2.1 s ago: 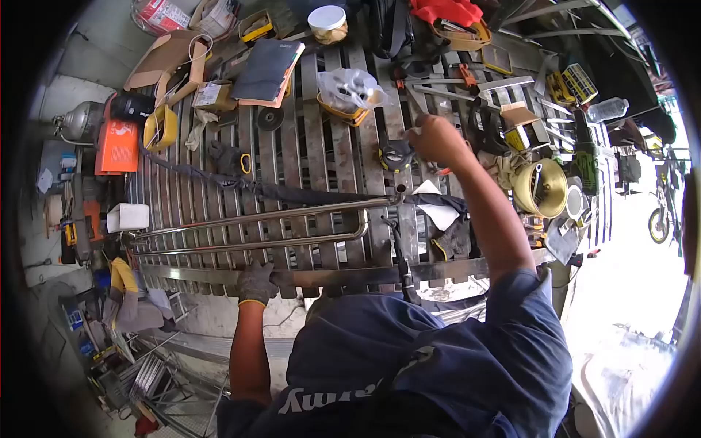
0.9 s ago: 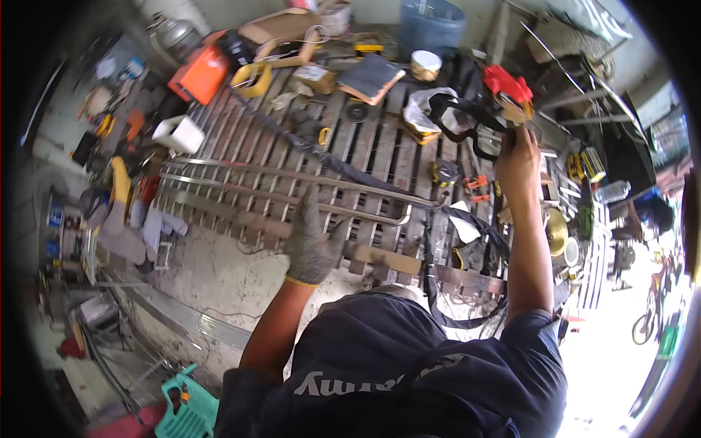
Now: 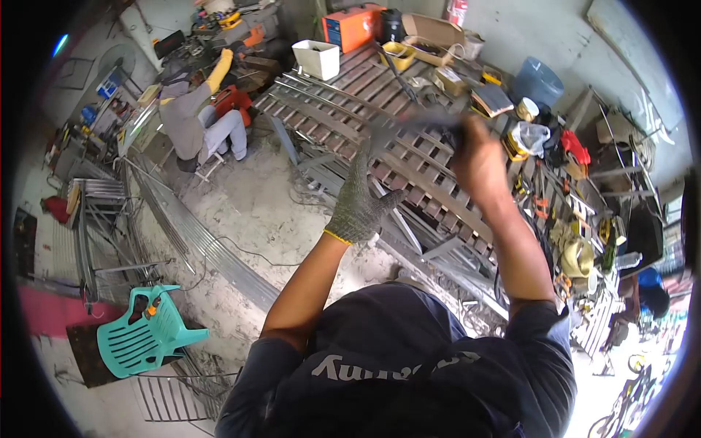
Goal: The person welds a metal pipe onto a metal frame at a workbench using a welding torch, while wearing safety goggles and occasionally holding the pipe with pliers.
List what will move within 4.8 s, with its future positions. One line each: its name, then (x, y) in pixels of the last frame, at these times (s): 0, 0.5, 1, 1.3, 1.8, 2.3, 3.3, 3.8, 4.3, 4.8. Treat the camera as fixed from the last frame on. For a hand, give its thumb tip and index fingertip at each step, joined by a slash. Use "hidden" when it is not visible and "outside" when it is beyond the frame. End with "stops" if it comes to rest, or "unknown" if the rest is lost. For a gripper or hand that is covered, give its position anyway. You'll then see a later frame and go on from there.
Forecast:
black safety goggles with strap: (422, 126) (380, 147) (412, 125) (397, 144) (413, 171) (560, 194) (553, 175) (553, 175) (553, 175) hidden
black goggles with amber lenses: (550, 159) (550, 159) (550, 159) (550, 159) (550, 159) (550, 159) (549, 159) (575, 145) (573, 119) (436, 147)
left hand: (401, 194)/(368, 141) (371, 127)/(362, 122) (416, 172)/(403, 124) (408, 146)/(396, 120) (406, 158)/(398, 145) (400, 222)/(390, 205) (395, 237)/(376, 215) (399, 230)/(383, 207) (416, 186)/(406, 154) (428, 177)/(430, 158)
right hand: (458, 136)/(456, 116) (408, 172)/(407, 165) (441, 131)/(440, 136) (428, 146)/(432, 160) (428, 188)/(434, 176) (553, 208)/(560, 213) (540, 165)/(543, 161) (576, 146)/(574, 147) (595, 134)/(588, 126) (457, 127)/(442, 125)

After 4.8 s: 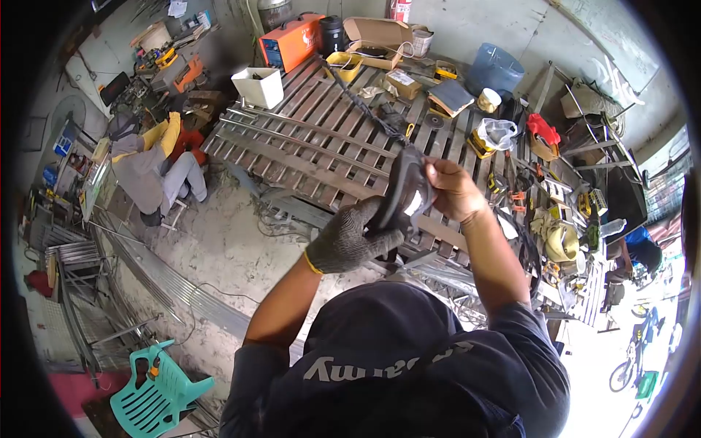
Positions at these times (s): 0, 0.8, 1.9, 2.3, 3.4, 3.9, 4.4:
black goggles with amber lenses: (405, 195) (312, 161) (298, 121) (334, 123) (328, 122) (317, 105) (350, 121)
dark work glove with yellow cuff: (394, 118) (394, 118) (410, 96) (338, 105) (354, 93) (441, 116) (352, 122)
left hand: (402, 240)/(401, 214) (321, 177)/(292, 141) (277, 111)/(297, 112) (309, 105)/(331, 105) (301, 98)/(330, 99) (277, 90)/(322, 96) (317, 93)/(344, 95)
right hand: (426, 166)/(407, 163) (326, 142)/(315, 142) (410, 102)/(411, 101) (347, 134)/(328, 112) (384, 121)/(363, 92) (455, 116)/(456, 105) (346, 154)/(325, 132)

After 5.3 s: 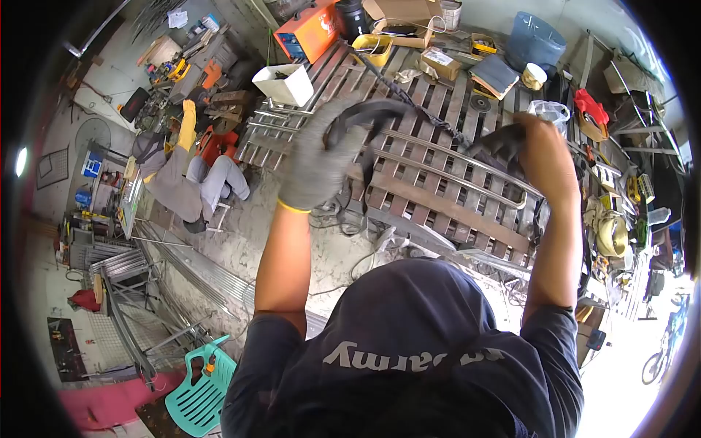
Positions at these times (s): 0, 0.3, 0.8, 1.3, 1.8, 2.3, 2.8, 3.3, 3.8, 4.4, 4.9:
black goggles with amber lenses: (361, 126) (380, 141) (396, 150) (426, 146) (420, 135) (387, 125) (386, 128) (383, 126) (389, 132) (380, 129) (376, 136)
dark work glove with yellow cuff: (502, 148) (487, 146) (426, 107) (423, 118) (434, 113) (438, 128) (388, 138) (397, 135) (404, 107) (391, 111) (388, 115)
left hand: (363, 130)/(359, 98) (361, 124)/(364, 104) (374, 117)/(397, 115) (400, 130)/(418, 112) (385, 126)/(409, 114) (340, 116)/(376, 101) (342, 134)/(382, 130) (344, 136)/(380, 118) (358, 133)/(381, 116) (343, 129)/(364, 111) (338, 134)/(361, 119)
right hand: (523, 138)/(504, 119) (517, 141)/(497, 116) (432, 173)/(424, 142) (415, 150)/(441, 109) (418, 152)/(412, 122) (427, 147)/(439, 108) (375, 181)/(361, 160) (397, 168)/(384, 138) (390, 151)/(381, 117) (394, 167)/(370, 125) (394, 171)/(370, 131)

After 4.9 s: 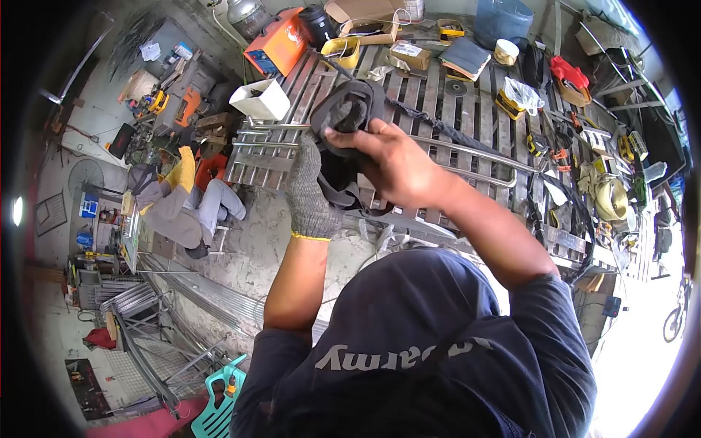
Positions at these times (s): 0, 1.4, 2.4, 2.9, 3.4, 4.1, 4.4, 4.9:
black goggles with amber lenses: (344, 137) (319, 137) (363, 141) (373, 149) (394, 181) (405, 202) (435, 249) (560, 239)
dark work glove with yellow cuff: (348, 115) (330, 149) (419, 151) (425, 126) (386, 137) (522, 105) (500, 134) (500, 134)
left hand: (306, 142)/(327, 124) (257, 130)/(290, 108) (373, 162)/(329, 108) (375, 187)/(359, 114) (401, 211)/(381, 141) (392, 202)/(406, 166) (442, 241)/(448, 216) (500, 244)/(502, 184)
right hand: (364, 169)/(333, 133) (351, 201)/(305, 178) (410, 103)/(390, 109) (414, 103)/(412, 106) (378, 120)/(368, 108) (505, 137)/(523, 99) (440, 267)/(431, 204) (559, 231)/(559, 202)

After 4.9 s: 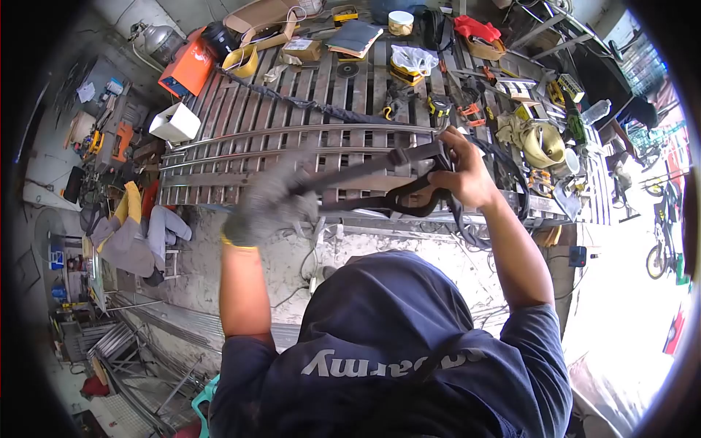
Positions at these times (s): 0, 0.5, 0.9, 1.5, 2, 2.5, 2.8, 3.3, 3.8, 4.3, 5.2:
black goggles with amber lenses: (422, 188) (421, 194) (373, 225) (329, 279) (318, 269) (286, 403) (288, 296) (250, 395) (298, 425) hidden hidden
left hand: (305, 206)/(318, 146) (382, 180)/(397, 163) (307, 162)/(307, 159) (308, 243)/(288, 232) (286, 243)/(284, 206) (210, 332)/(243, 306) (197, 306)/(213, 262) (173, 265)/(157, 214) (263, 333)/(268, 295) (284, 289)/(281, 258) (134, 379)/(119, 373)
right hand: (432, 181)/(429, 149) (441, 167)/(442, 134) (387, 208)/(381, 207) (341, 265)/(347, 255) (366, 260)/(358, 218) (347, 414)/(332, 368) (430, 273)/(374, 169) (342, 379)/(324, 323) (360, 417)/(388, 406) (291, 422)/(295, 388) outside

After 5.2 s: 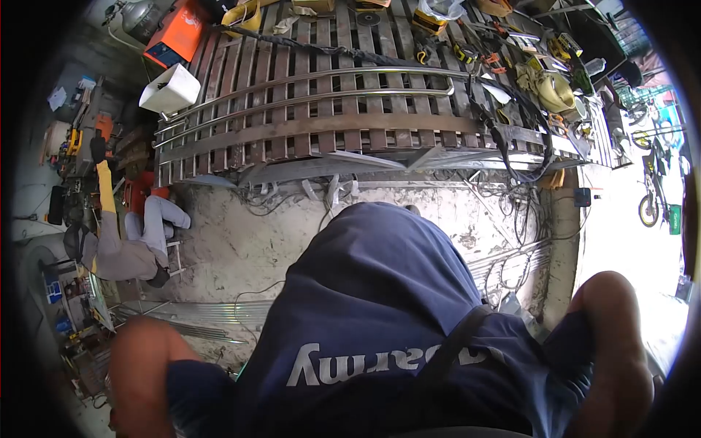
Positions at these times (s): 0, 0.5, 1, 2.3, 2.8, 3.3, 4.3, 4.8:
grey work glove with yellow cuff: (510, 114) (510, 114) (510, 114) (510, 114) (510, 114) (510, 114) (498, 112) (483, 59)
left hand: outside (182, 424)/(159, 437) outside (332, 40)/(322, 6) (421, 140)/(403, 115) (449, 123)/(445, 123) (369, 135)/(367, 109) (368, 133)/(362, 108)

